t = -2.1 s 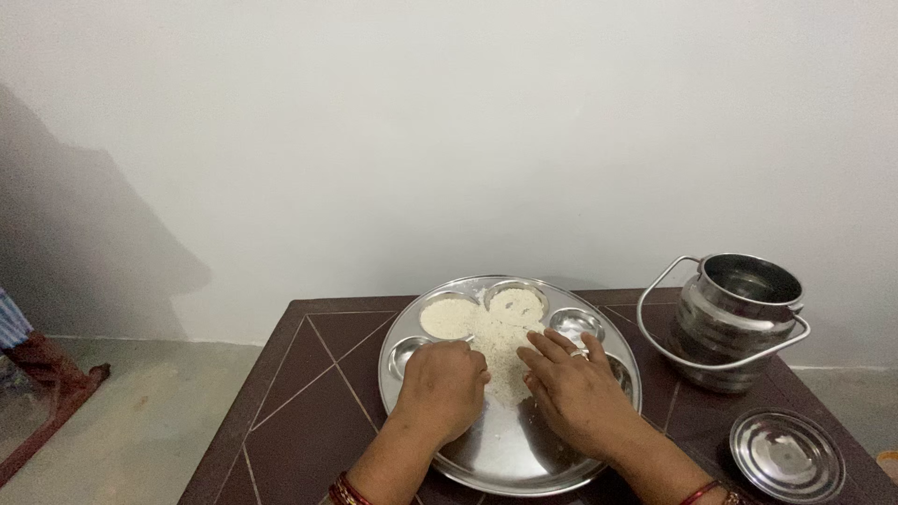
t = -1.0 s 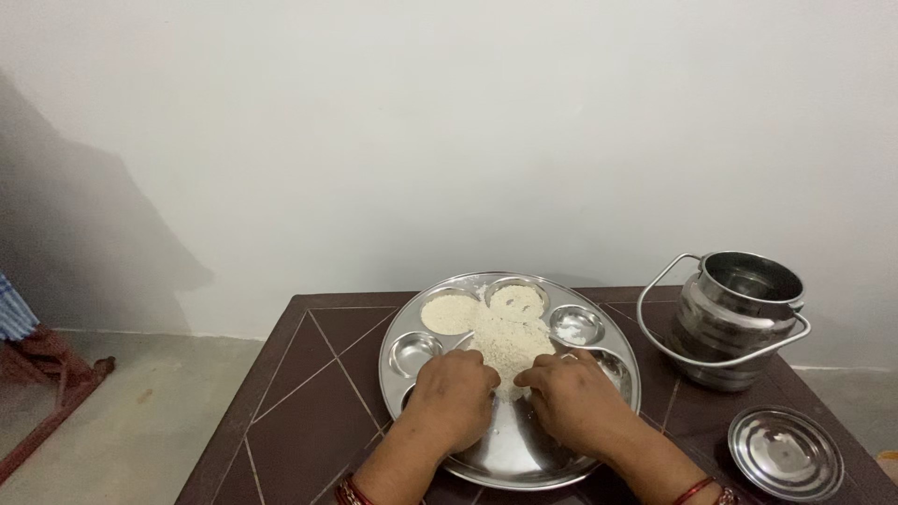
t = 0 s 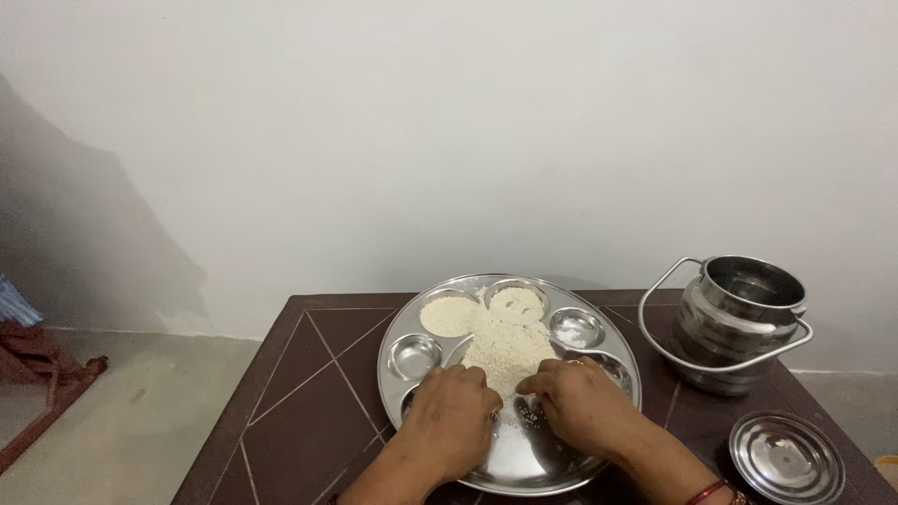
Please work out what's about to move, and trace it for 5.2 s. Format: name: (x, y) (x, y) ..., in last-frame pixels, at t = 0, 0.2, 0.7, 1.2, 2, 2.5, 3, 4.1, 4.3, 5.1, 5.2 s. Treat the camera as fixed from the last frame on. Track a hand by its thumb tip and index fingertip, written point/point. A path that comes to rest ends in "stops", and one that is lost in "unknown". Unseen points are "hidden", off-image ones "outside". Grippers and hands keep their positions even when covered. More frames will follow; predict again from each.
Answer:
left hand: (485, 422)/(496, 417) (492, 423)/(501, 426) (482, 417)/(491, 403) (482, 420)/(492, 418) (470, 394)/(481, 390) (496, 427)/(479, 423) (476, 411)/(485, 396) (486, 417)/(503, 404) (485, 422)/(493, 410) (481, 400)/(499, 385) (484, 404)/(507, 390)
right hand: (544, 399)/(520, 391) (543, 401)/(525, 401) (543, 400)/(530, 400) (540, 421)/(513, 413) (534, 415)/(516, 407) (565, 380)/(555, 376) (543, 403)/(539, 407) (571, 382)/(559, 375) (565, 391)/(555, 385) (553, 402)/(535, 397) (553, 405)/(532, 397)

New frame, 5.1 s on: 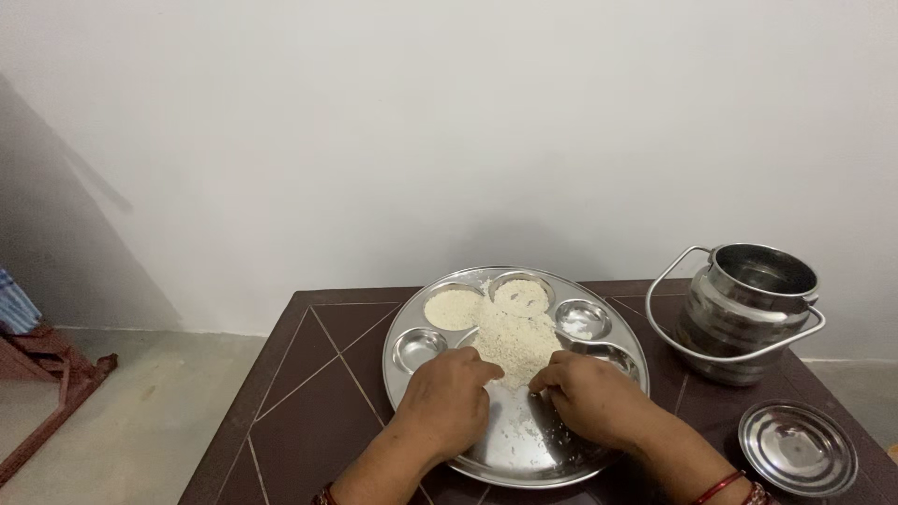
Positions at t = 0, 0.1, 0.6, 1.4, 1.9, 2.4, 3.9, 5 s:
left hand: (479, 393)/(496, 378) (481, 398)/(504, 383) (486, 411)/(508, 399) (498, 421)/(515, 417) (473, 424)/(477, 417) (448, 362)/(439, 366) (482, 392)/(508, 379) (480, 405)/(497, 385)
right hand: (552, 394)/(533, 389) (551, 397)/(531, 389) (547, 404)/(539, 410) (552, 407)/(545, 410) (557, 410)/(538, 407) (556, 400)/(533, 392) (548, 398)/(516, 374) (558, 398)/(525, 365)

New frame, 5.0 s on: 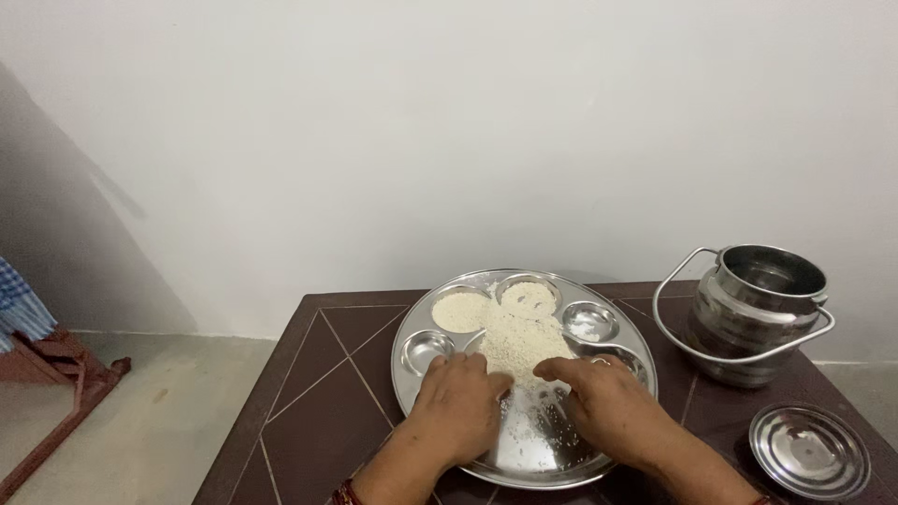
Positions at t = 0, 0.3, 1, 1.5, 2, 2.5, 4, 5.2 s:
left hand: (492, 407)/(508, 388) (484, 390)/(503, 375) (495, 409)/(511, 399) (489, 404)/(499, 388) (499, 412)/(511, 403) (493, 400)/(505, 386) (485, 403)/(485, 400) (496, 421)/(504, 397)
right hand: (571, 401)/(537, 367) (564, 402)/(520, 373) (553, 423)/(518, 391) (552, 418)/(527, 392) (553, 420)/(534, 385) (548, 427)/(525, 382) (551, 420)/(531, 395) (597, 392)/(576, 380)

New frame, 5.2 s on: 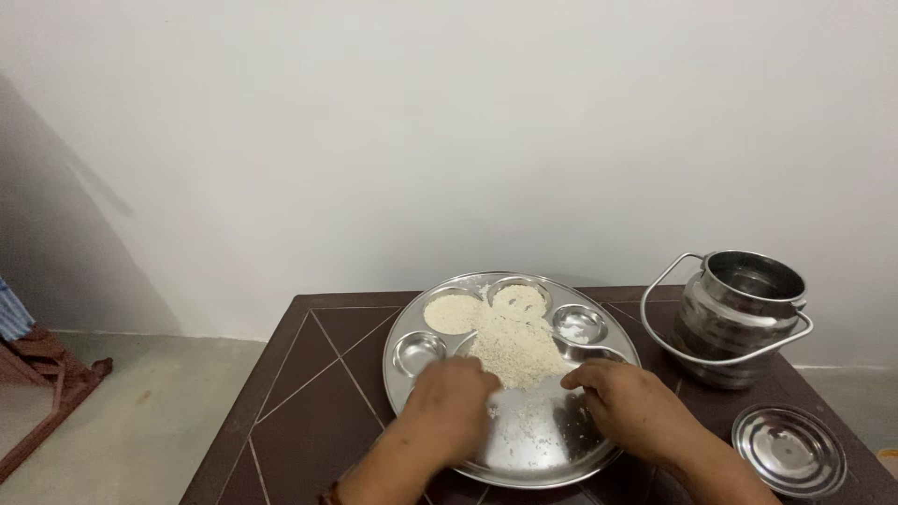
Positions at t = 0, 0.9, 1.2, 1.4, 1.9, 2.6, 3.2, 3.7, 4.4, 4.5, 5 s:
left hand: (485, 422)/(494, 398) (493, 432)/(512, 419) (495, 424)/(515, 411) (481, 423)/(495, 409) (449, 448)/(440, 423) (485, 426)/(508, 416) (509, 423)/(531, 407) (521, 427)/(550, 417) (494, 395)/(518, 383) (509, 427)/(541, 418) (514, 435)/(542, 427)
right hand: (585, 393)/(564, 381) (572, 393)/(551, 382) (579, 403)/(550, 387) (580, 403)/(551, 388) (574, 407)/(556, 404) (581, 401)/(563, 398) (588, 413)/(554, 405) (581, 415)/(556, 408) (581, 411)/(559, 397) (578, 416)/(550, 402) (585, 422)/(560, 411)

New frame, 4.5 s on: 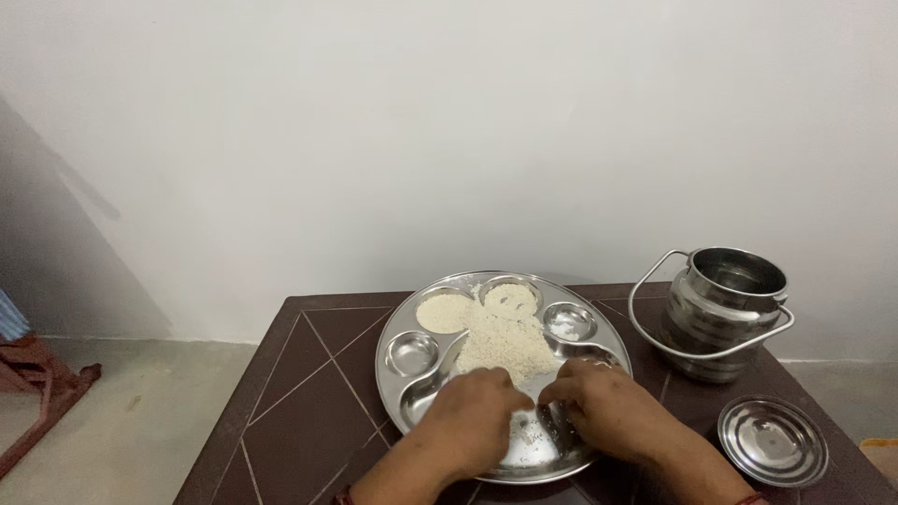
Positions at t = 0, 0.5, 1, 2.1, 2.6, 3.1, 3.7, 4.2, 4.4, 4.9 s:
left hand: (498, 424)/(529, 414) (503, 432)/(531, 423) (514, 405)/(510, 401) (397, 328)/(395, 328) (454, 355)/(449, 358) (458, 369)/(457, 372) (484, 421)/(506, 402) (494, 434)/(512, 423) (492, 425)/(498, 414) (452, 441)/(447, 419)
right hand: (566, 412)/(538, 398) (572, 418)/(548, 407) (559, 406)/(545, 397) (555, 407)/(540, 402) (523, 417)/(519, 412) (563, 367)/(567, 368) (554, 404)/(531, 387) (567, 412)/(531, 407) (577, 414)/(547, 411) (570, 404)/(539, 398)

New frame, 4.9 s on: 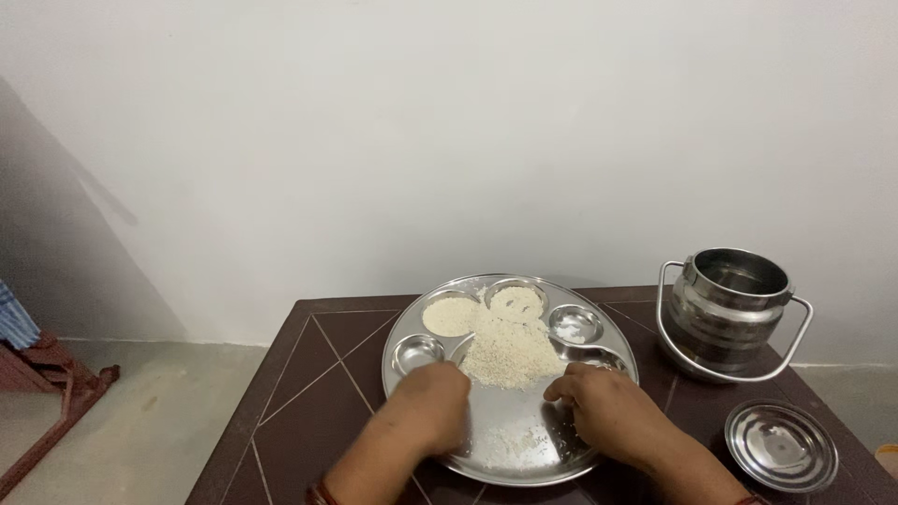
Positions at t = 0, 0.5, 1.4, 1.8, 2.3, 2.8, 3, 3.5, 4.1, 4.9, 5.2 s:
left hand: (460, 440)/(455, 418) (502, 433)/(512, 426) (441, 416)/(440, 405) (411, 392)/(405, 376) (479, 415)/(497, 401) (454, 393)/(467, 375) (469, 412)/(484, 395) (501, 421)/(525, 410) (495, 419)/(520, 414) (489, 415)/(510, 411) (487, 419)/(510, 412)
right hand: (578, 405)/(548, 399) (586, 408)/(555, 404) (577, 402)/(548, 398) (565, 402)/(544, 394) (544, 400)/(520, 378) (564, 387)/(537, 378) (559, 390)/(537, 385) (558, 394)/(539, 382) (557, 390)/(536, 381) (552, 405)/(534, 405) (554, 414)/(530, 411)

